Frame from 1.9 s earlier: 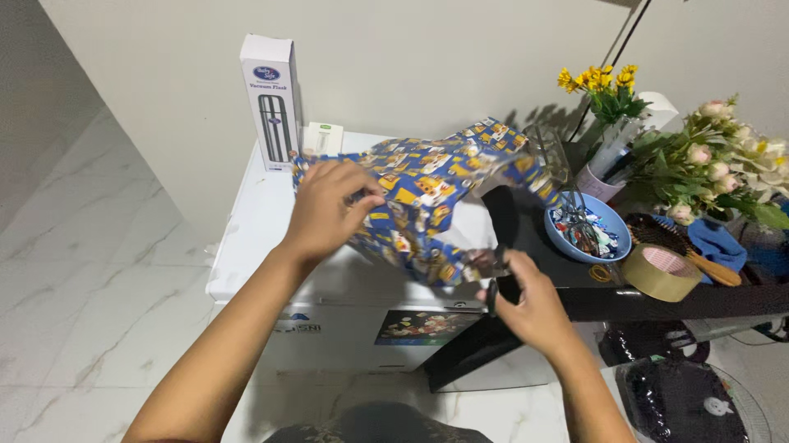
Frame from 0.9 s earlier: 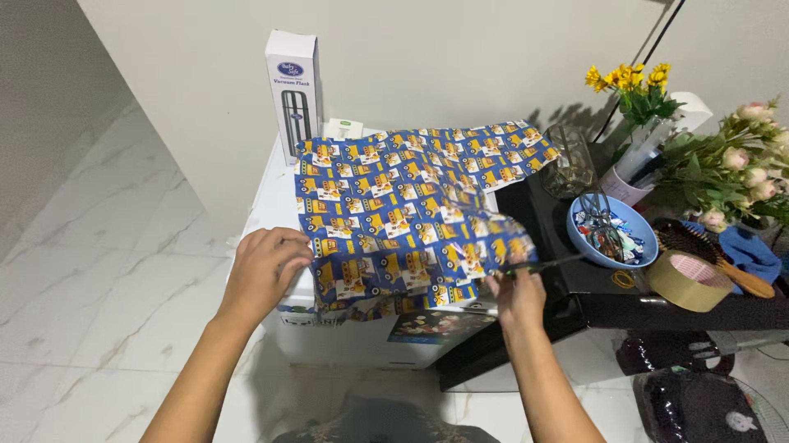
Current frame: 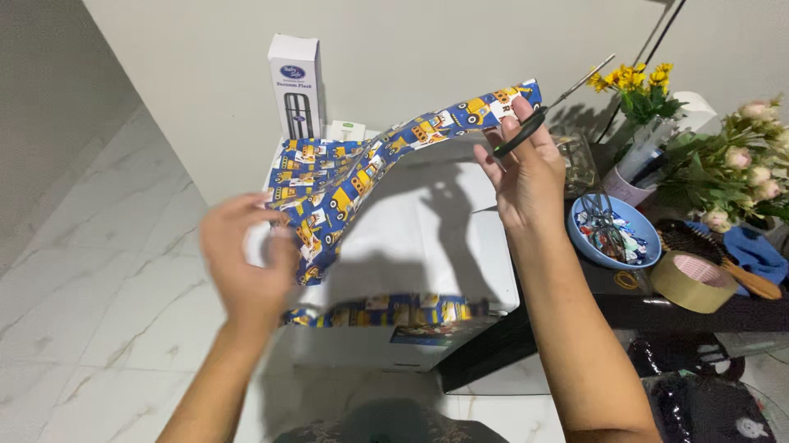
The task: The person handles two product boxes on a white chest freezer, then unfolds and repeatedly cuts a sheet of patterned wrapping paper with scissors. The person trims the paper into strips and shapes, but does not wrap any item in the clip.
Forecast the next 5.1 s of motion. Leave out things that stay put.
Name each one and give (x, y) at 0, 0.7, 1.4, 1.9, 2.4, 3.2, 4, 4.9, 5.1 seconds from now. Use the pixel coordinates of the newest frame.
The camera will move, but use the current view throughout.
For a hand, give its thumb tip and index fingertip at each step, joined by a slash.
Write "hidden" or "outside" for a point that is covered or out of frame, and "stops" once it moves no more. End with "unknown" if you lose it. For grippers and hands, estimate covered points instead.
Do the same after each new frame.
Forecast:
blue truck-patterned wrapping paper: (388, 203) (389, 209) (377, 213) (381, 209) (379, 213) (413, 214) (412, 229) stops
black and green scissors: (544, 113) (547, 103) (543, 80) (539, 82) (555, 103) (597, 121) (466, 290) (450, 252) (450, 259)
left hand: (286, 232)/(277, 221) (283, 229)/(269, 174) (268, 268)/(268, 255) (290, 282)/(269, 256) (279, 273)/(267, 261) (361, 223)/(362, 208) (409, 230)/(411, 222) (444, 211)/(443, 209) (447, 212)/(445, 208)
right hand: (508, 122)/(516, 101) (514, 112)/(517, 91) (514, 84)/(511, 70) (510, 88)/(505, 71) (529, 110)/(521, 90) (580, 122)/(565, 117) (465, 309)/(479, 314) (442, 265)/(480, 283) (449, 268)/(493, 278)

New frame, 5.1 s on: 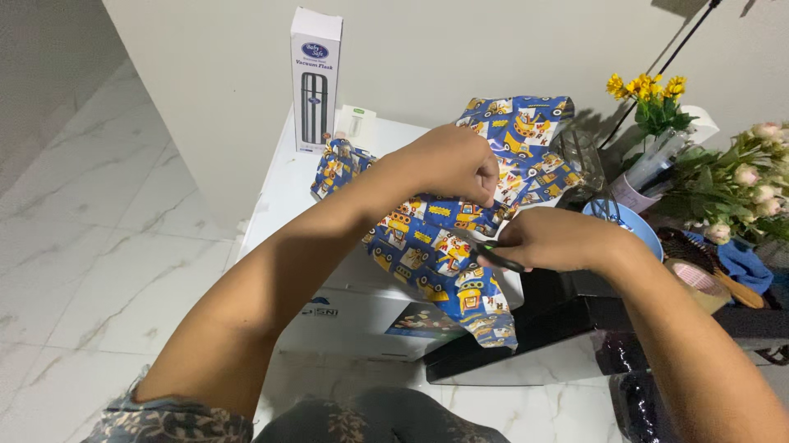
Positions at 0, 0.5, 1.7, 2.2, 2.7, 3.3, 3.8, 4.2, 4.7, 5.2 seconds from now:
blue truck-patterned wrapping paper: (450, 215) (451, 213) (441, 205) (442, 202) (437, 201) (448, 187) (455, 202) (480, 210) (484, 200) (483, 203)
black and green scissors: (483, 250) (479, 241) (459, 222) (447, 222) (441, 221) (446, 217) (480, 242) (519, 252) (511, 242) (503, 246)
left hand: (483, 202)/(481, 198) (485, 196)/(482, 194) (478, 186)/(481, 182) (480, 181)/(483, 178) (475, 184)/(477, 181) (383, 123)/(387, 95) (333, 180)/(331, 173) (346, 163)/(339, 152) (361, 131)/(341, 112) (414, 168)/(334, 117)
right hand: (486, 259)/(524, 270) (487, 254)/(506, 251) (460, 237)/(482, 235) (446, 238)/(484, 238) (444, 237)/(471, 236) (445, 230)/(467, 234) (481, 254)/(511, 264) (528, 269)/(537, 271) (511, 261)/(522, 272) (498, 262)/(517, 275)

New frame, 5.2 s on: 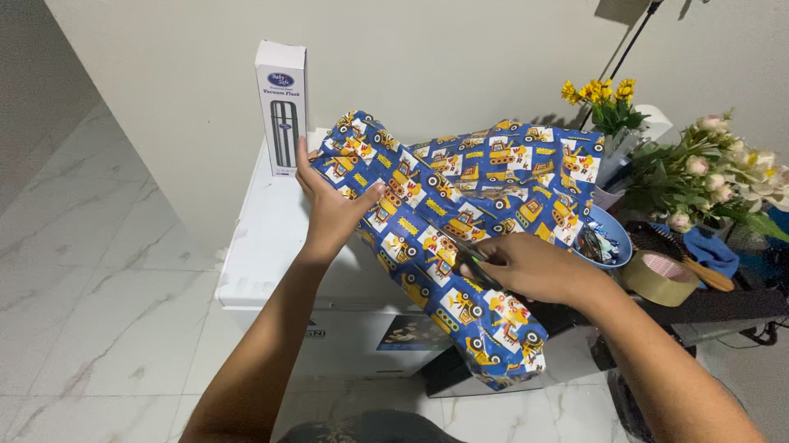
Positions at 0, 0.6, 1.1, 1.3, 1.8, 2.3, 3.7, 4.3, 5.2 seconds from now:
black and green scissors: (469, 255) (466, 244) (455, 240) (454, 238) (454, 242) (452, 229) (431, 226) (424, 223) (420, 224)
left hand: (381, 186)/(299, 142) (389, 199)/(304, 147) (395, 202)/(310, 146) (393, 201)/(308, 146) (338, 174)/(329, 161) (343, 173)/(342, 167) (357, 184)/(357, 183) (353, 184)/(355, 185) (357, 183)/(343, 164)
right hand: (464, 271)/(486, 282) (466, 261)/(486, 271) (453, 250)/(481, 266) (451, 251)/(479, 266) (449, 256)/(488, 272) (449, 245)/(481, 260) (432, 242)/(463, 254) (422, 236)/(446, 247) (417, 238)/(448, 253)

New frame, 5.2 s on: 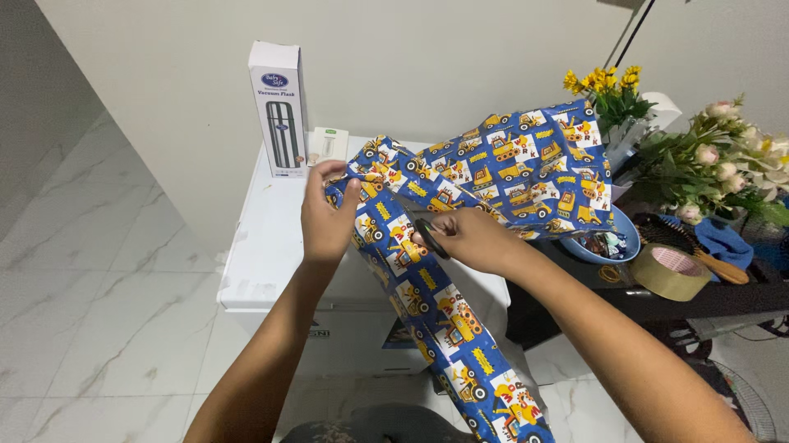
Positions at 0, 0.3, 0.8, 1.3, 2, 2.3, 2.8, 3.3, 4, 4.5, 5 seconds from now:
blue truck-patterned wrapping paper: (450, 203) (450, 205) (431, 233) (424, 240) (418, 239) (419, 240) (417, 238) (412, 239) (406, 249) (406, 251) (401, 258)
black and green scissors: (419, 224) (423, 224) (434, 171) (403, 161) (395, 155) (407, 166) (428, 169) (420, 153) (377, 188) (367, 189) (365, 190)
left hand: (354, 183)/(340, 164) (370, 199)/(365, 186) (357, 190)/(345, 178) (368, 211)/(323, 164) (328, 205)/(324, 205) (327, 205)/(323, 207) (330, 208)/(324, 211) (329, 207)/(323, 211) (328, 201)/(324, 204) stops
right hand: (417, 238)/(449, 253) (420, 236)/(444, 258) (438, 183)/(459, 147) (414, 179)/(423, 153) (405, 174)/(415, 152) (418, 188)/(430, 172) (430, 195)/(445, 187) (419, 187)/(436, 161) (417, 203)/(415, 184) (409, 199)/(407, 185) (400, 202)/(403, 192)

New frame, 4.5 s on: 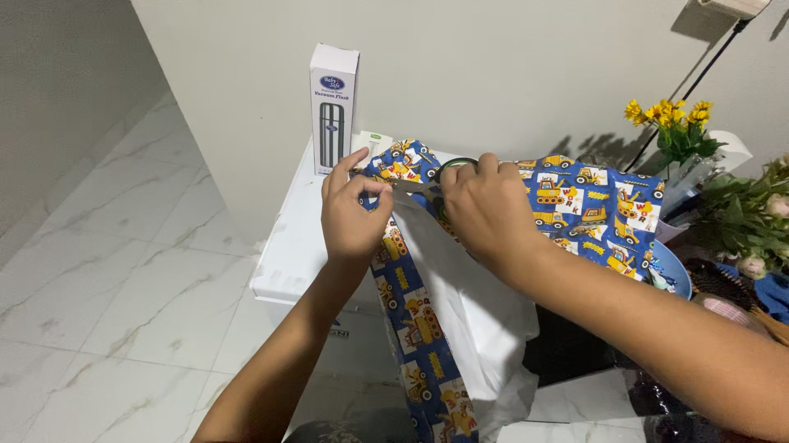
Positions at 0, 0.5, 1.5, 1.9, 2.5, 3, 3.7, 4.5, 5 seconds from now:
blue truck-patterned wrapping paper: (456, 252) (451, 259) (456, 281) (455, 287) (461, 267) (475, 269) (488, 245) (493, 249) (436, 281)
black and green scissors: (425, 187) (423, 187) (402, 185) (398, 186) (408, 202) (403, 204) (389, 205) (390, 209) (602, 286)
left hand: (388, 191)/(383, 196) (386, 190)/(383, 197) (385, 190)/(380, 195) (385, 192)/(383, 195) (353, 188)/(354, 181) (342, 189)/(347, 181) (350, 194)/(354, 185) (356, 203)/(359, 192) (295, 199)/(295, 195)
right hand: (467, 201)/(467, 187) (457, 203)/(461, 193) (430, 201)/(434, 194) (428, 210)/(430, 204) (417, 218)/(447, 220) (407, 205)/(417, 242) (402, 186)/(385, 226) (401, 199)/(387, 232) (571, 278)/(595, 262)

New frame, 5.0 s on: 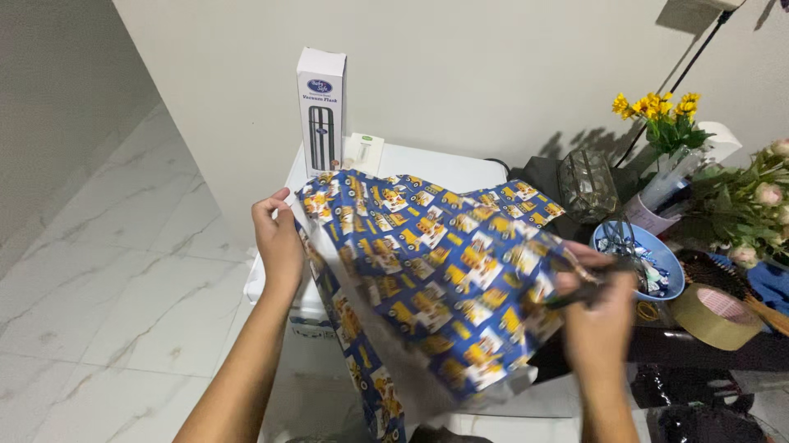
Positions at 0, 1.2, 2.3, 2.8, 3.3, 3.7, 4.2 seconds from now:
blue truck-patterned wrapping paper: (425, 283) (435, 245) (340, 165) (303, 166) (300, 182) (313, 195) (317, 202)
black and green scissors: (589, 281) (633, 159) (522, 324) (496, 292) (527, 235) (538, 223) (534, 213)
left hand: (284, 207)/(283, 203) (336, 167)/(324, 161) (137, 156)/(142, 158) (88, 199)/(103, 188) (131, 257)/(127, 259) (196, 245)/(197, 254) (236, 229)/(236, 229)
right hand: (558, 274)/(581, 257) (596, 157)/(606, 156) (488, 321)/(523, 312) (468, 301)/(493, 287) (505, 243)/(525, 233) (523, 229)/(539, 221) (519, 220)/(522, 219)

